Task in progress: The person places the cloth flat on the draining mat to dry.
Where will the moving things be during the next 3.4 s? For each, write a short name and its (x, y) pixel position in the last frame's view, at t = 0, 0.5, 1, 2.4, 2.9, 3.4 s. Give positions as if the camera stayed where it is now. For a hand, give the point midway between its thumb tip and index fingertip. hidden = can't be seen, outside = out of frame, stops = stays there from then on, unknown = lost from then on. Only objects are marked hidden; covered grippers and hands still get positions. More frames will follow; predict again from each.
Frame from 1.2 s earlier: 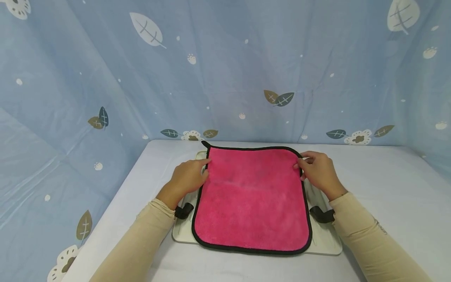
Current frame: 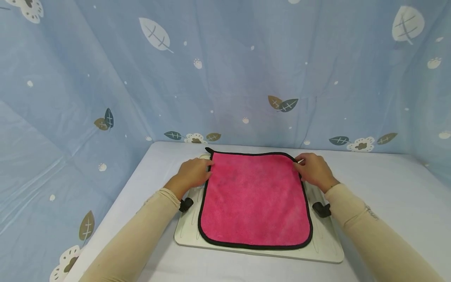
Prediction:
left hand: (212, 169) (210, 174) (211, 195) (218, 241) (215, 242) (214, 241)
right hand: (294, 163) (294, 175) (292, 198) (275, 248) (280, 247) (280, 247)

